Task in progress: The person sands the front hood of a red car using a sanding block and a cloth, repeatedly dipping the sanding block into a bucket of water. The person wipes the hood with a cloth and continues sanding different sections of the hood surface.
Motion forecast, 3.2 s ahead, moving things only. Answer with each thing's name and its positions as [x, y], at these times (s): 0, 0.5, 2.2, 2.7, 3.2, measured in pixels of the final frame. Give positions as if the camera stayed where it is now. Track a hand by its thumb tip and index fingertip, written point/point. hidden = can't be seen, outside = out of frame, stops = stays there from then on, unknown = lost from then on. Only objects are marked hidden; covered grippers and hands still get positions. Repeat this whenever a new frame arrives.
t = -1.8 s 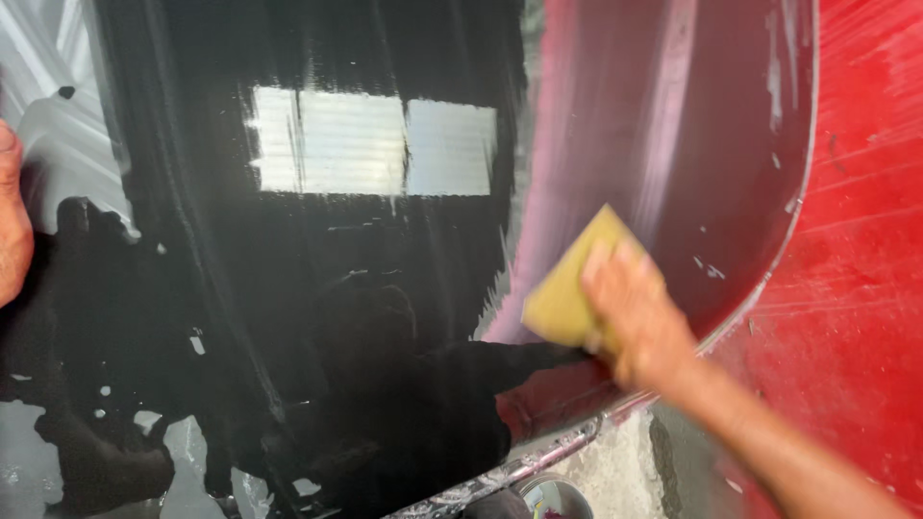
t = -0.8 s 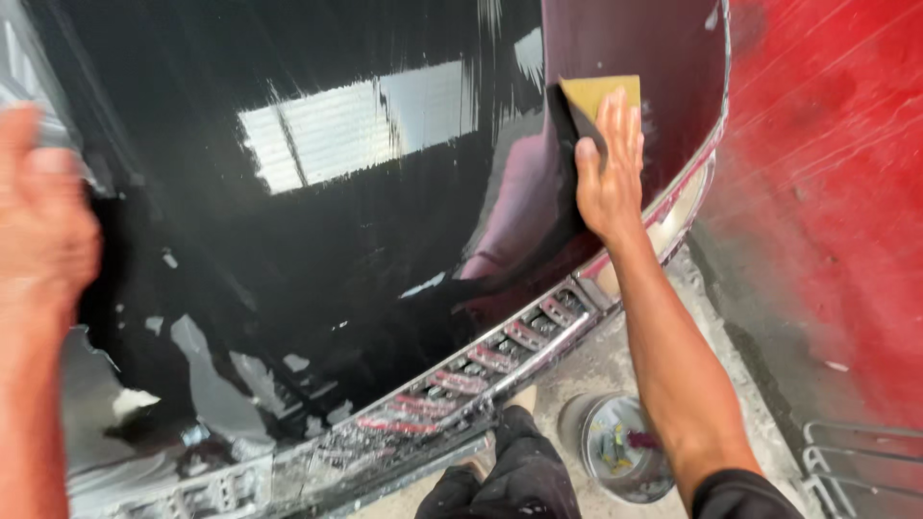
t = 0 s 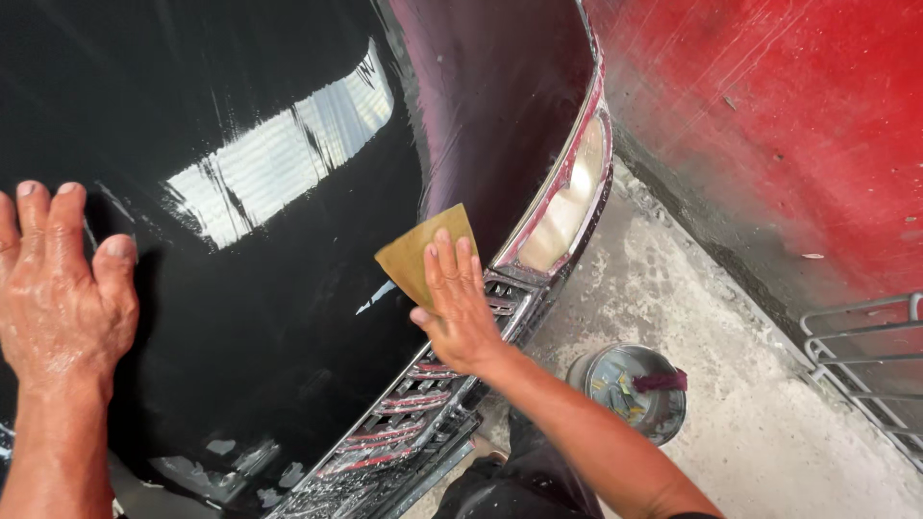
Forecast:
yellow-backed gray sandpaper sheet: [430, 259] [506, 177] [543, 13] [544, 13] [520, 9]
left hand: [123, 234]/[71, 191] [105, 255]/[67, 228] unknown
right hand: [415, 307]/[433, 246] [494, 208]/[522, 168] [539, 34]/[543, 12] [546, 52]/[550, 22] [508, 36]/[513, 9]

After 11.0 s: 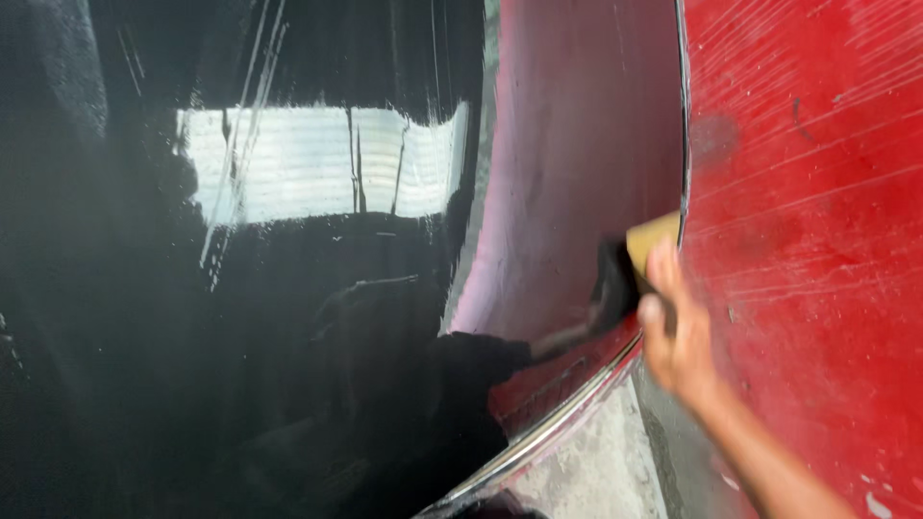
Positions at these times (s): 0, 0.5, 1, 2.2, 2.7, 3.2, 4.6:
yellow-backed gray sandpaper sheet: [655, 259] [605, 267] [550, 275] [604, 313] [635, 288] [357, 431] [546, 283]

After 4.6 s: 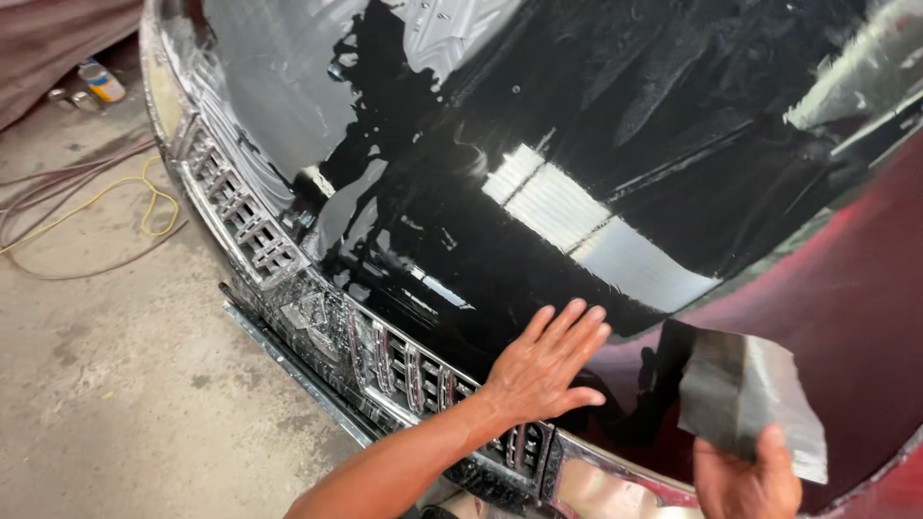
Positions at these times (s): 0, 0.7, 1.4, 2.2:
yellow-backed gray sandpaper sheet: [750, 399] [530, 350] [562, 409] [572, 359]
left hand: [605, 393]/[600, 313] [456, 379]/[509, 343] [533, 420]/[556, 385] [562, 383]/[552, 338]
right hand: [779, 428]/[768, 373] [554, 380]/[531, 357] [595, 374]/[582, 378] [607, 288]/[607, 265]

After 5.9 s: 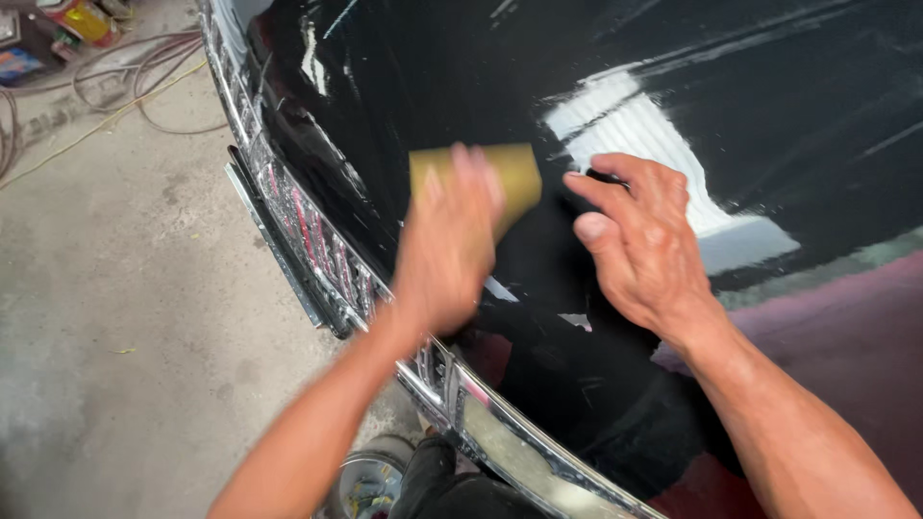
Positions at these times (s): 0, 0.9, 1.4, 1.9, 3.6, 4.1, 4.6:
yellow-backed gray sandpaper sheet: [476, 187] [757, 100] [575, 243] [905, 143] outside outside hidden
left hand: [477, 237]/[487, 177] [723, 152]/[810, 83] [567, 261]/[631, 210] [832, 180]/[918, 155] [914, 342]/outside [775, 493]/[859, 514] unknown
right hand: [583, 214]/[573, 181] outside outside outside outside outside outside

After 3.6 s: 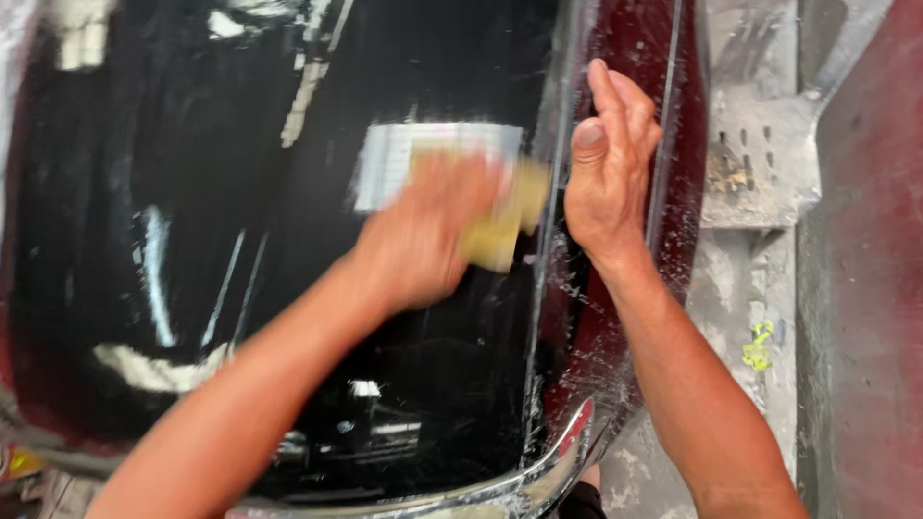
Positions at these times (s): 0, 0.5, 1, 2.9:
yellow-backed gray sandpaper sheet: [480, 202] [484, 427] hidden hidden
left hand: [464, 230]/[492, 184] [478, 407]/[520, 372] unknown
right hand: [587, 132]/[597, 69] [604, 128]/[611, 62] [615, 131]/[621, 68] [608, 121]/[617, 64]

